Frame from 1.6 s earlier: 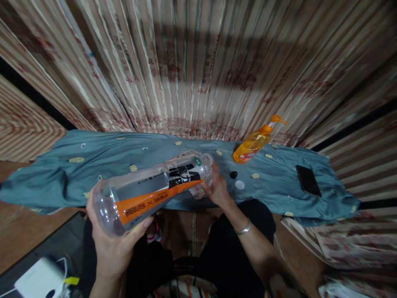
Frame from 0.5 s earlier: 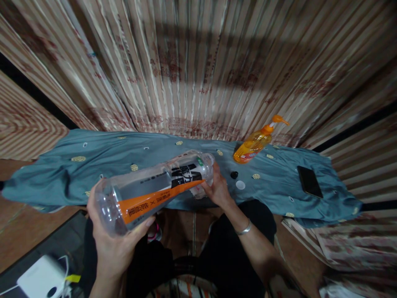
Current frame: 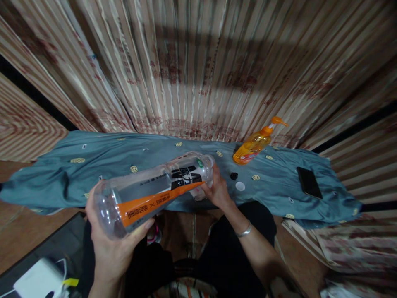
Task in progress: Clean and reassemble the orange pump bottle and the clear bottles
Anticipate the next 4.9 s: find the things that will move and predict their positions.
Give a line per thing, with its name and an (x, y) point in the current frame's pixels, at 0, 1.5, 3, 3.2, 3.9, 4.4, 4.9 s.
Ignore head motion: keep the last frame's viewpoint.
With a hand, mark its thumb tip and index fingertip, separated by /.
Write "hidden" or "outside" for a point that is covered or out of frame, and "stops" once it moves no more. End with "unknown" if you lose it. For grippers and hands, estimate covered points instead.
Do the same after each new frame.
large clear bottle with orange and grey label: (151, 192) (153, 190) (153, 190) (151, 190) (145, 190) (142, 190) (141, 188)
left hand: (154, 216)/(101, 182) (157, 215)/(104, 181) (154, 217)/(96, 179) (154, 214)/(103, 181) (150, 213)/(108, 186) (147, 212)/(120, 186) (146, 210)/(120, 182)
right hand: (197, 180)/(205, 160) (197, 180)/(206, 160) (196, 180)/(209, 158) (196, 180)/(212, 156) (194, 179)/(204, 161) stops

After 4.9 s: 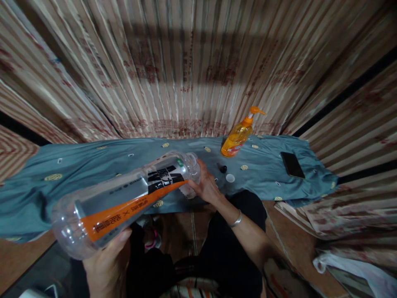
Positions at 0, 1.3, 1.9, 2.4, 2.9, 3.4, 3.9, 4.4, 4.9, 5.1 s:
left hand: (131, 220)/(99, 195) (136, 216)/(108, 211) (138, 217)/(97, 208) (133, 216)/(105, 208) (138, 216)/(102, 206) (138, 220)/(95, 203) (139, 216)/(106, 206) (140, 216)/(106, 211) (135, 215)/(108, 210) (138, 215)/(106, 208)

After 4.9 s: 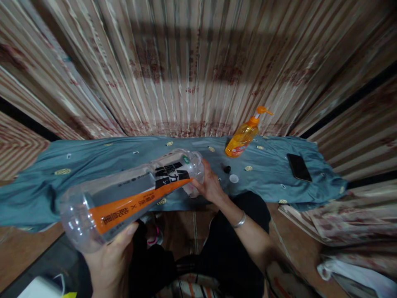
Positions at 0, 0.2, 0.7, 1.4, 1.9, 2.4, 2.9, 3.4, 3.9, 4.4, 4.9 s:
left hand: (140, 211)/(114, 205) (143, 212)/(112, 203) (143, 212)/(113, 208) (143, 212)/(112, 208) (142, 211)/(112, 205) (144, 210)/(113, 204) (143, 213)/(105, 199) (143, 211)/(104, 194) (144, 214)/(105, 198) (142, 213)/(105, 199) (142, 213)/(105, 202)

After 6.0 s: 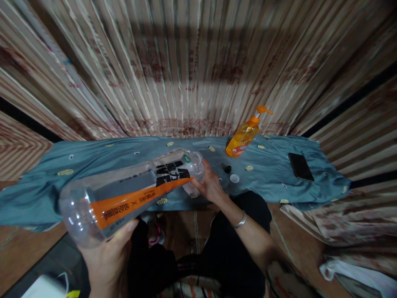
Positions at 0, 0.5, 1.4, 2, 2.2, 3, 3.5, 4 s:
left hand: (142, 211)/(105, 197) (143, 212)/(104, 195) (142, 211)/(109, 204) (141, 211)/(103, 201) (140, 209)/(104, 201) (140, 212)/(103, 202) (140, 209)/(108, 199) (141, 208)/(114, 199)

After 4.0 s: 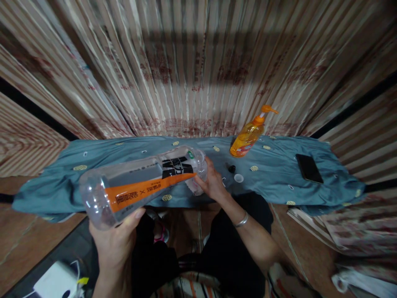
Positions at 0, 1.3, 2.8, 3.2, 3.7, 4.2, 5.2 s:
left hand: (147, 200)/(123, 191) (148, 198)/(118, 187) (147, 199)/(114, 186) (146, 200)/(112, 185) (147, 199)/(112, 184) (147, 199)/(111, 184) (147, 199)/(112, 179)

